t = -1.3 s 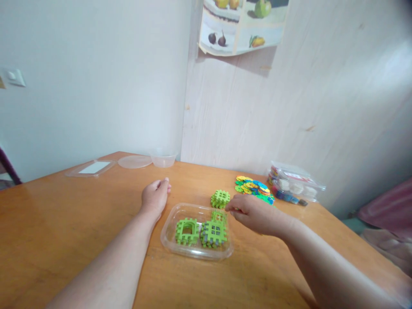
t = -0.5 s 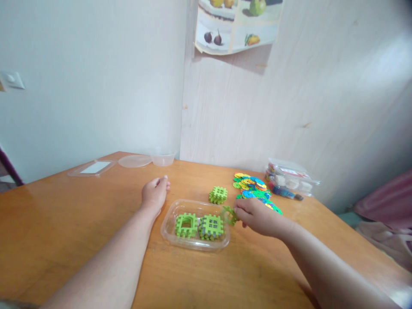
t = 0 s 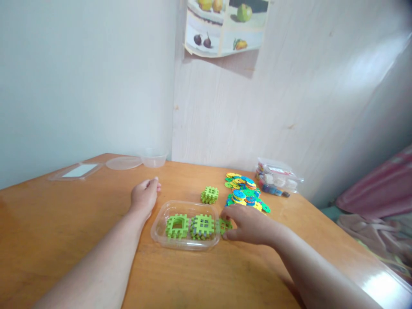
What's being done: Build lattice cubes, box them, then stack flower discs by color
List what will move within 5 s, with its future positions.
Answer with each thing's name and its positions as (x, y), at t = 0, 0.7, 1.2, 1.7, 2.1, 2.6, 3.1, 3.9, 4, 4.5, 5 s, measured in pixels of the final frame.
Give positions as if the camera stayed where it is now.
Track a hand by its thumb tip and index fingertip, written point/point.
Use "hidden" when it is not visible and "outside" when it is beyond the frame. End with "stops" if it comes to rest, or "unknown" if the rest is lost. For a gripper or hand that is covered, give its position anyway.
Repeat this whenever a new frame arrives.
green lattice tile: (224, 227) (205, 219) (201, 225) stops
green lattice tile: (210, 192) (210, 192) (210, 192) (209, 192) (214, 180) (206, 214) (188, 213) (180, 225) (180, 225) (180, 225) hidden
green lattice tile: hidden hidden hidden hidden (208, 195) (208, 195) (208, 195) (208, 195) (208, 194) (193, 196) (178, 224)
right hand: (227, 235)/(224, 222) (210, 228)/(203, 212) (218, 186)/(214, 180) (214, 198)/(209, 187) (215, 188)/(213, 175) (211, 224)/(199, 204) (189, 226)/(182, 209) (211, 193)/(208, 184) (212, 198)/(208, 188) (193, 205)/(190, 192) (189, 204)/(186, 193)

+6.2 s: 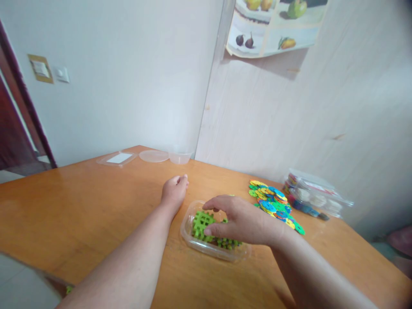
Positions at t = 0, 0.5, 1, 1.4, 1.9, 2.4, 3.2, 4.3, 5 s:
green lattice tile: (204, 221) (204, 223) (205, 227) stops
green lattice tile: hidden hidden hidden (233, 199) (233, 199) (233, 199) (232, 200) (235, 189) (207, 207)
left hand: (186, 176)/(187, 185) (195, 175)/(194, 185) (205, 199)/(206, 201) (205, 204)/(207, 202) (204, 204)/(207, 201) (205, 203)/(207, 201) (198, 185)/(194, 192) (198, 187)/(194, 192) (199, 185)/(196, 189)
right hand: (210, 229)/(204, 210) (210, 207)/(207, 207) (197, 214)/(197, 215) (196, 219)/(195, 219) (204, 215)/(206, 220) (205, 217)/(210, 224) (235, 204)/(235, 194) (238, 189)/(235, 182) (216, 202)/(210, 203)

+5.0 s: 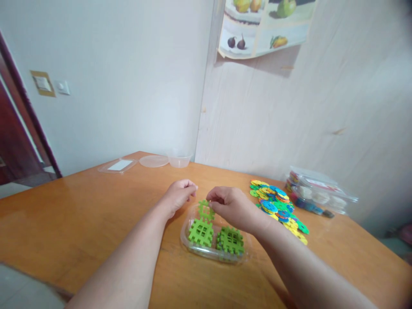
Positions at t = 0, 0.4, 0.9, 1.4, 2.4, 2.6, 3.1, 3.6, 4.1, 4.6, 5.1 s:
green lattice tile: (206, 210) (202, 215) (199, 218) (200, 219) (200, 219) (200, 219) hidden hidden hidden hidden hidden
green square frame tile: (234, 203) (234, 203) (234, 203) (234, 203) (233, 202) (232, 191) (207, 210) (203, 214) (200, 218) stops
left hand: (198, 188)/(195, 193) (201, 200)/(202, 201) (198, 204)/(200, 210) (199, 199)/(200, 201) (203, 198)/(200, 200) (202, 198)/(201, 200) (199, 196)/(201, 197) (202, 203)/(203, 204) stops
right hand: (215, 205)/(209, 206) (214, 214)/(207, 216) (215, 215)/(204, 212) (236, 195)/(235, 191) (243, 199)/(240, 199) (238, 190)/(235, 189) (217, 205)/(214, 206) (216, 211)/(213, 215) (215, 217)/(209, 221) (239, 191)/(235, 189) (233, 210)/(235, 198)

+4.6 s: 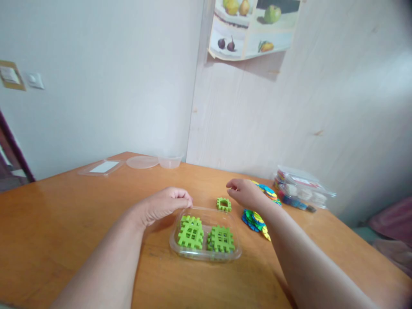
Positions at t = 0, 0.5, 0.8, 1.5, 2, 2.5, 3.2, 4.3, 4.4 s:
green square frame tile: (224, 203) (224, 202) (224, 202) (218, 216) (217, 227) stops
green square frame tile: hidden hidden hidden hidden (222, 201) (222, 201) (225, 202) (221, 209) (220, 214)
right hand: (230, 191)/(227, 189) (225, 210)/(226, 198) (226, 204)/(226, 197) (222, 218)/(223, 217) (230, 224)/(227, 232) (231, 223)/(229, 232) (224, 205)/(228, 203) (224, 209)/(225, 207) (224, 214)/(225, 212)

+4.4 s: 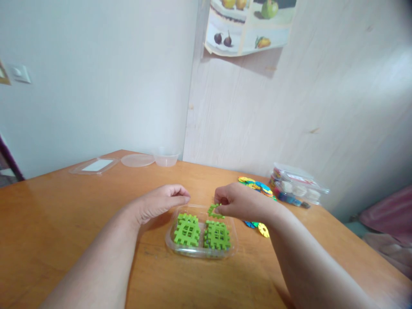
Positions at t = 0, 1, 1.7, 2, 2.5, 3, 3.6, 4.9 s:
green square frame tile: (216, 211) (213, 223) stops
green square frame tile: hidden (220, 201) (200, 203) (192, 215) (189, 218) stops
left hand: (191, 200)/(189, 200) (191, 200)/(189, 201) (191, 200)/(190, 200) (191, 200)/(191, 200) (190, 201)/(190, 201) (188, 198)/(187, 199) (169, 185)/(170, 187) unknown
right hand: (220, 212)/(221, 210) (220, 203)/(221, 197) (200, 202)/(202, 199) (198, 209)/(198, 204) (209, 202)/(206, 207) (211, 194)/(213, 201) (244, 203)/(243, 217) (238, 216)/(243, 232)

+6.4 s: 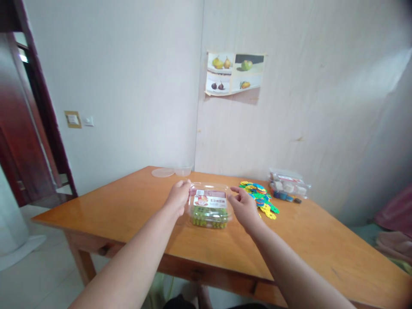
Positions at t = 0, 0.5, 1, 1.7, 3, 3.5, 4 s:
clear rectangular lid with label: (209, 198) (210, 203) (210, 206) (211, 206) stops
left hand: (192, 181)/(192, 186) (195, 197)/(197, 195) (194, 200)/(196, 201) (197, 200)/(198, 205) (210, 204)/(208, 199) stops
right hand: (228, 194)/(230, 190) (228, 201)/(229, 198) (227, 204)/(227, 201) (226, 205)/(228, 201) (217, 208)/(215, 206) (217, 207)/(214, 203) (218, 205)/(217, 199)

